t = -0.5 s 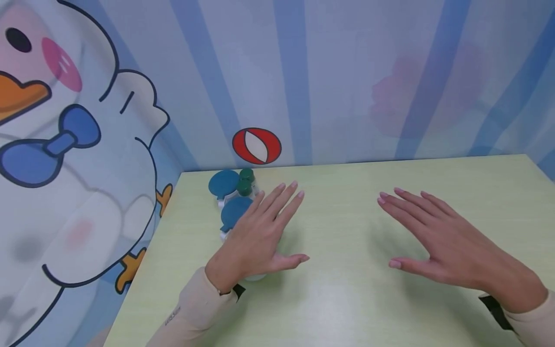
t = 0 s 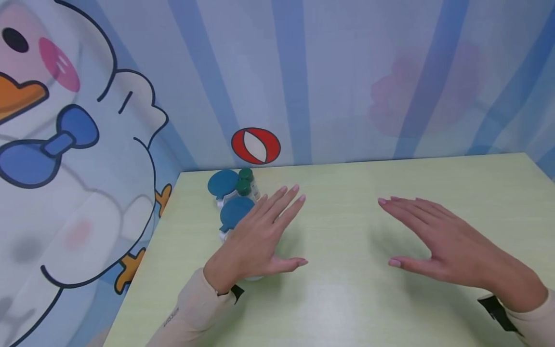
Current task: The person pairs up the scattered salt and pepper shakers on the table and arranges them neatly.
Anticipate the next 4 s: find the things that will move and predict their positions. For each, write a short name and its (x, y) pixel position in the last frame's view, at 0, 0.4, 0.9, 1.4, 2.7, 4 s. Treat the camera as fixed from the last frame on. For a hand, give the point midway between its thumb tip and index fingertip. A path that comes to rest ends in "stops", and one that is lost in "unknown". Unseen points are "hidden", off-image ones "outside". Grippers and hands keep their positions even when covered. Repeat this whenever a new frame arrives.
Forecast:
left hand: (302, 226) (302, 227) (293, 222) (280, 221) (252, 233) (258, 243)
right hand: (377, 228) (376, 229) (375, 223) (364, 223) (318, 218) (273, 212)

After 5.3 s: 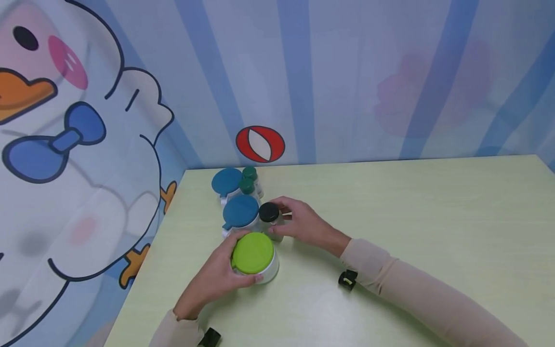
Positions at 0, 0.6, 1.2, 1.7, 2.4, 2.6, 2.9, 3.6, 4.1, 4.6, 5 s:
white seasoning pot with lime green lid: (255, 256) (255, 255) (256, 256) (257, 254) (268, 247) (273, 246) (281, 242) (291, 237) (302, 234) (316, 233) (324, 232)
glass shaker with black cap: (271, 221) (272, 220) (273, 221) (278, 218) (304, 215) (315, 215) (328, 216) (346, 219) (364, 221) (381, 223) (394, 225)
left hand: (260, 246) (259, 244) (259, 245) (261, 243) (269, 236) (274, 235) (281, 232) (291, 228) (301, 226) (314, 224) (321, 224)
right hand: (268, 215) (269, 216) (269, 216) (274, 213) (298, 209) (309, 210) (321, 210) (337, 214) (355, 215) (371, 215) (382, 217)

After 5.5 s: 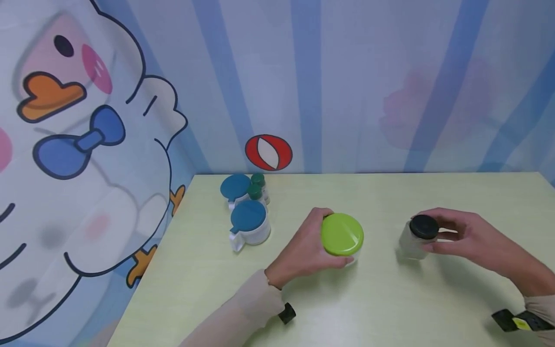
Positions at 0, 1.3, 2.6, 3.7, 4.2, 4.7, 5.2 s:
white seasoning pot with lime green lid: (342, 238) (368, 237) (404, 239) (428, 237) (435, 237) stops
glass shaker with black cap: (419, 236) (459, 238) (474, 240) (484, 238) (481, 236) (480, 234) (477, 232)
left hand: (338, 232) (362, 232) (394, 235) (416, 233) (422, 232) (426, 230) (423, 224)
right hand: (406, 227) (445, 228) (459, 228) (468, 227) (465, 225) (464, 223) (461, 218)

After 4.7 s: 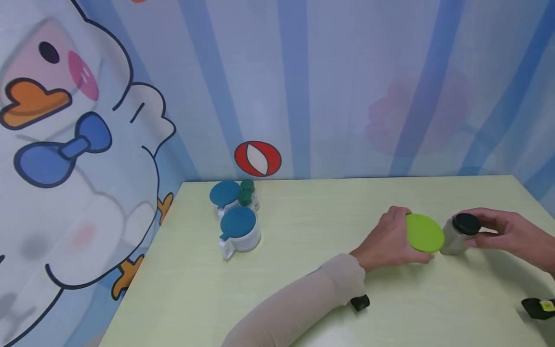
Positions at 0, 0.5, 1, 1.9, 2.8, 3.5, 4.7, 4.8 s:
left hand: (410, 231) (407, 225) (407, 223) (406, 223) (408, 222) (403, 218) stops

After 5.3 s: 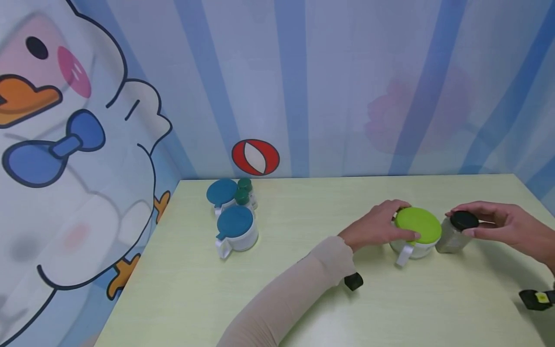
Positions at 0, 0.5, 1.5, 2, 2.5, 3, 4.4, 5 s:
left hand: (405, 218) (403, 217) (406, 216) (406, 215) (405, 216) (390, 214) (313, 205) (280, 204)
right hand: (444, 217) (443, 217) (444, 218) (444, 216) (441, 216) (439, 207) (364, 198) (337, 200)

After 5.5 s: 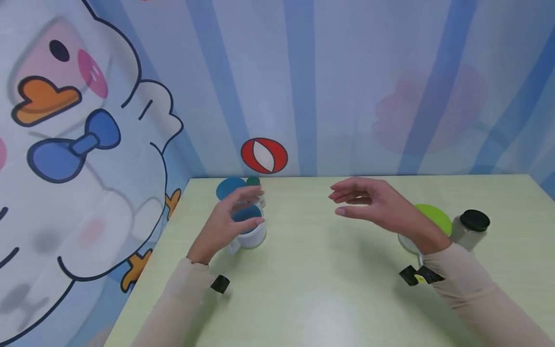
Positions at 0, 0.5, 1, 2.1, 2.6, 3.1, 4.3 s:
left hand: (263, 201) (248, 201) (246, 206) (246, 214) stops
right hand: (330, 199) (317, 197) (304, 197) (273, 197) (263, 194) (254, 192) (254, 197)

